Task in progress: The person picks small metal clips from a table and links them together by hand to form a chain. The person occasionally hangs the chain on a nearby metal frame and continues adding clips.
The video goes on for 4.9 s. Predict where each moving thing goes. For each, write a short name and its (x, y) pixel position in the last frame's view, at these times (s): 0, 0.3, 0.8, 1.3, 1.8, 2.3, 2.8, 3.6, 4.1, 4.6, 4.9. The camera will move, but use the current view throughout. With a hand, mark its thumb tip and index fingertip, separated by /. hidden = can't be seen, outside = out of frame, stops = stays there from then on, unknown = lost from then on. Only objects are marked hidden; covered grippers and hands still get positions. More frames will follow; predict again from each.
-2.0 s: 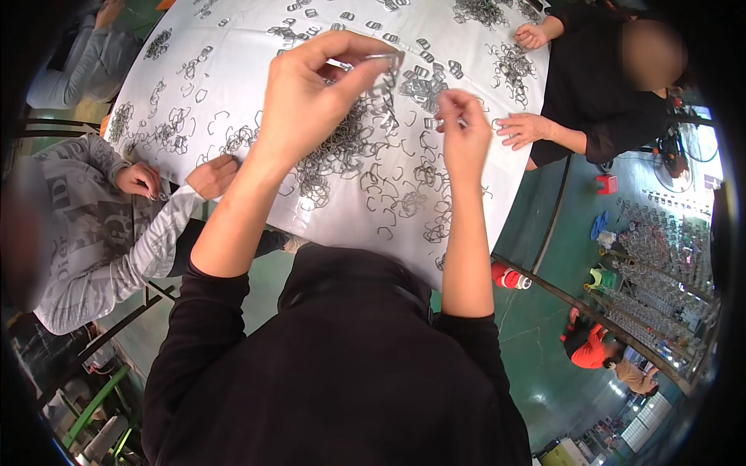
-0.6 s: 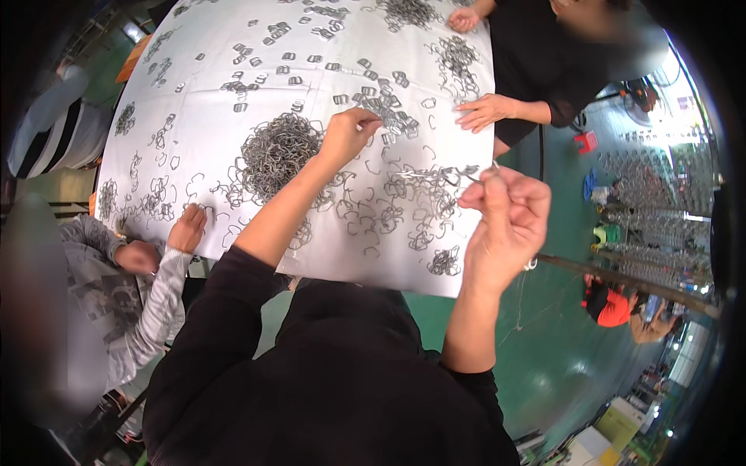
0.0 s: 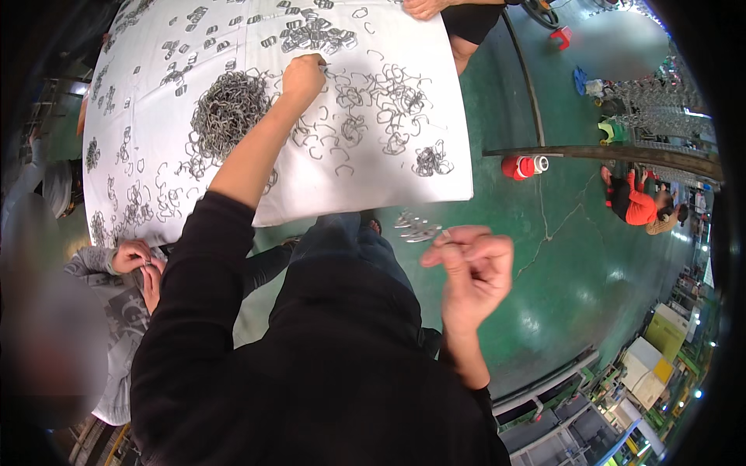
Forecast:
chain of linked metal clips: (417, 228) (382, 254) (385, 262) (358, 227) (373, 249) (375, 241) (368, 226) (366, 236) (336, 233) (325, 231) (339, 239)
flat metal buckle clip: (321, 63) (378, 214) (385, 257) hidden hidden hidden hidden hidden hidden hidden hidden
flat metal buckle clip: hidden hidden hidden hidden hidden hidden (329, 45) (363, 229) hidden hidden hidden
curved wire hook: hidden hidden hidden hidden hidden hidden hidden hidden hidden (320, 121) (356, 181)
left hand: (325, 69)/(324, 63) (365, 212)/(366, 203) (371, 266)/(371, 260) (365, 249)/(365, 240) (369, 253)/(368, 247) (356, 223)/(356, 215) (339, 55)/(330, 49) (358, 237)/(359, 229) (341, 248)/(340, 240) (339, 248)/(338, 240) (339, 244)/(335, 235)
right hand: (443, 245)/(467, 249) (398, 265)/(414, 267) (391, 259)/(400, 254) (364, 71)/(369, 69) (391, 228)/(400, 207) (393, 249)/(407, 243) (384, 250)/(396, 250) (371, 244)/(380, 242) (357, 161)/(360, 159) (320, 120)/(323, 115) (357, 182)/(362, 174)

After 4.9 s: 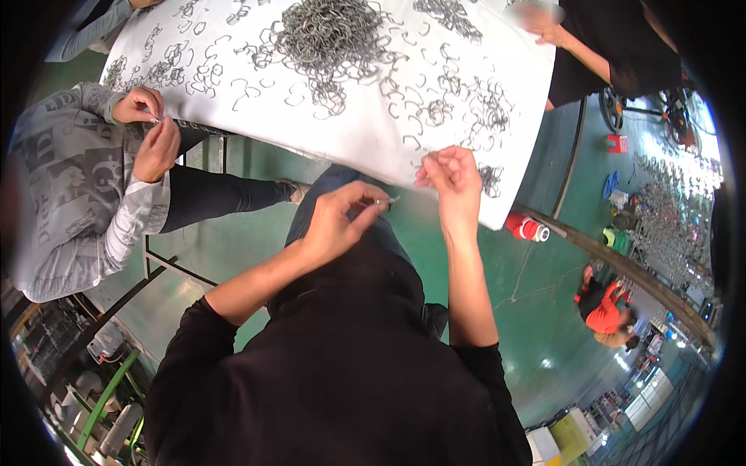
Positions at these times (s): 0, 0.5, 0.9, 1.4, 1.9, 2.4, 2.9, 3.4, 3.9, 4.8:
chain of linked metal clips: (384, 202) (411, 204) (414, 205) (413, 199) (401, 202) (394, 200) (378, 186) (386, 196) (405, 204) (412, 201)
flat metal buckle clip: hidden hidden hidden (406, 12) (402, 181) (397, 197) hidden hidden hidden hidden
curved wire hook: (427, 157) (413, 212) hidden hidden hidden hidden hidden hidden hidden hidden
curved wire hook: hidden hidden hidden hidden hidden hidden (427, 108) (437, 144) (418, 210) hidden
left hand: (380, 207)/(382, 197) (394, 207)/(397, 195) (413, 26)/(411, 19) (408, 21)/(405, 10) (402, 183)/(402, 179) (387, 202)/(392, 192) (381, 210)/(387, 201) (383, 210)/(386, 201) (400, 217)/(399, 207) (444, 48)/(437, 36)
right hand: (429, 158)/(436, 155) (421, 217)/(435, 223) (426, 234)/(441, 243) (416, 225)/(428, 237) (408, 214)/(418, 222) (393, 209)/(402, 215) (434, 115)/(436, 113) (443, 150)/(444, 147) (423, 215)/(424, 218) (418, 224)/(423, 221)

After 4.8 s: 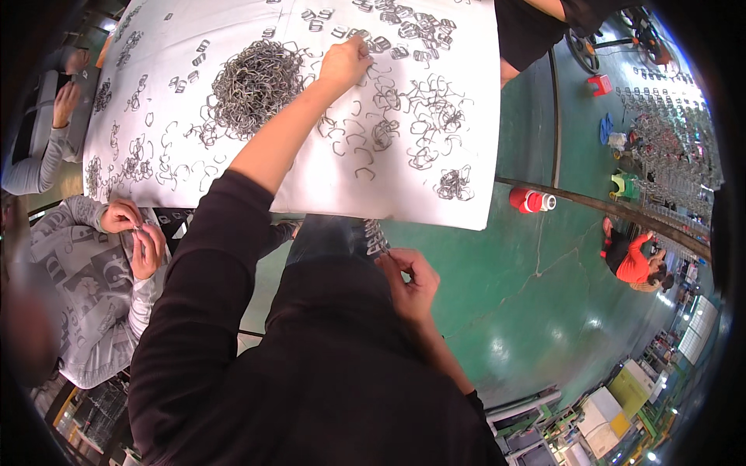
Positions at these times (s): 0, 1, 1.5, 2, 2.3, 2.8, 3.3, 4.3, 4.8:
chain of linked metal clips: (375, 238) (357, 231) (352, 235) (368, 234) (365, 241) (371, 244) (368, 254) (340, 239) (325, 226)
flat metal buckle clip: hidden hidden hidden hidden hidden (368, 41) (352, 125) hidden hidden
curved wire hook: hidden hidden (391, 165) (370, 237) hidden hidden hidden hidden hidden
left hand: (374, 63)/(364, 52) (356, 244)/(359, 235) (347, 240)/(347, 231) (357, 243)/(355, 235) (343, 188)/(346, 177) (359, 51)/(370, 41) (352, 131)/(345, 120) (353, 263)/(357, 253) (348, 251)/(351, 242)
right hand: (387, 257)/(390, 255) (394, 161)/(401, 155) (392, 174)/(403, 168) (377, 240)/(389, 237) (382, 258)/(395, 264) (380, 270)/(391, 276) (376, 273)/(387, 278) (367, 187)/(368, 180) (327, 76)/(326, 67)

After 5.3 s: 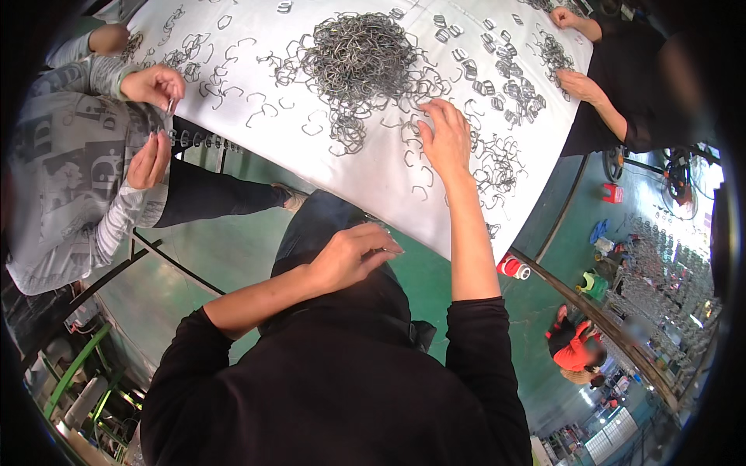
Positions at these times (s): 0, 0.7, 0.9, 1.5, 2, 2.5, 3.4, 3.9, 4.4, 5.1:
chain of linked metal clips: (378, 227) (393, 243) (396, 244) (392, 243) (390, 251) (388, 255) (393, 263) (411, 267) (415, 266) (404, 268)
flat metal buckle clip: hidden hidden hidden hidden hidden hidden hidden hidden (479, 75) (411, 244)
curved wire hook: hidden hidden hidden hidden hidden (422, 129) (412, 265) hidden hidden hidden
left hand: (388, 257)/(396, 250) (398, 252)/(404, 245) (396, 255)/(405, 246) (393, 258)/(401, 251) (393, 260)/(399, 253) (388, 264)/(398, 256) (390, 269)/(393, 260) (408, 238)/(413, 227) (472, 86)/(477, 73) (411, 246)/(415, 234)
right hand: (417, 125)/(421, 106) (418, 94)/(416, 78) (421, 135)/(417, 119) (427, 127)/(428, 122) (430, 131)/(431, 129) (426, 131)/(429, 128) (428, 262)/(438, 257) (420, 285)/(429, 297) (413, 293)/(423, 308) (404, 284)/(415, 296)

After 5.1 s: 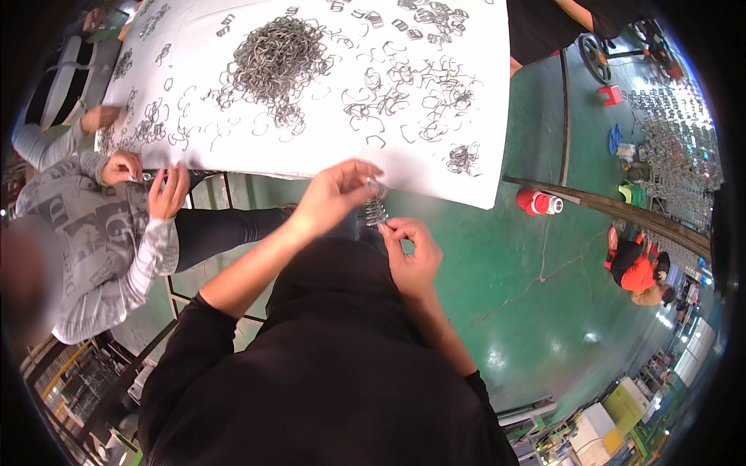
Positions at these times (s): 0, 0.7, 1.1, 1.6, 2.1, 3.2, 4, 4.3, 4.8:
chain of linked metal clips: (375, 210) (344, 198) (342, 191) (358, 199) (375, 202) (371, 199) (349, 192) (344, 185) (346, 181)
curved wire hook: hidden hidden (343, 90) (383, 169) (383, 208) hidden hidden hidden hidden
left hand: (375, 187)/(376, 175) (355, 220)/(357, 211) (354, 216)/(357, 208) (356, 211)/(356, 201) (358, 196)/(360, 185) (365, 177)/(369, 172) (354, 217)/(360, 207) (352, 211)/(359, 199) (355, 207)/(361, 196)
right hand: (384, 226)/(397, 234) (383, 147)/(386, 143) (358, 92)/(356, 88) (385, 176)/(387, 176) (384, 212)/(385, 213) (377, 215)/(383, 214) (398, 139)/(397, 131) (388, 73)/(379, 68) (389, 73)/(376, 75)

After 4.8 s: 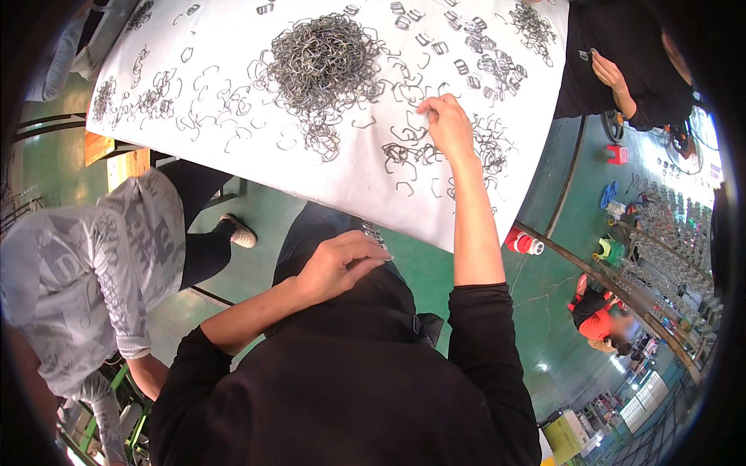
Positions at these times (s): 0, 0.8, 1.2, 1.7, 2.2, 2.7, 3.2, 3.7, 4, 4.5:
chain of linked metal clips: (373, 234) (368, 235) (367, 236) (359, 228) (352, 228) (350, 231) (351, 233) (352, 233) (360, 236) (358, 242)
right hand: (434, 114)/(420, 111) (397, 100)/(403, 98) (421, 85)/(412, 78) (405, 63)/(407, 58) (375, 79)/(380, 70) (403, 94)/(388, 91) (436, 116)/(424, 113) (445, 118)/(441, 112) (430, 122)/(430, 118) (412, 124)/(408, 120)

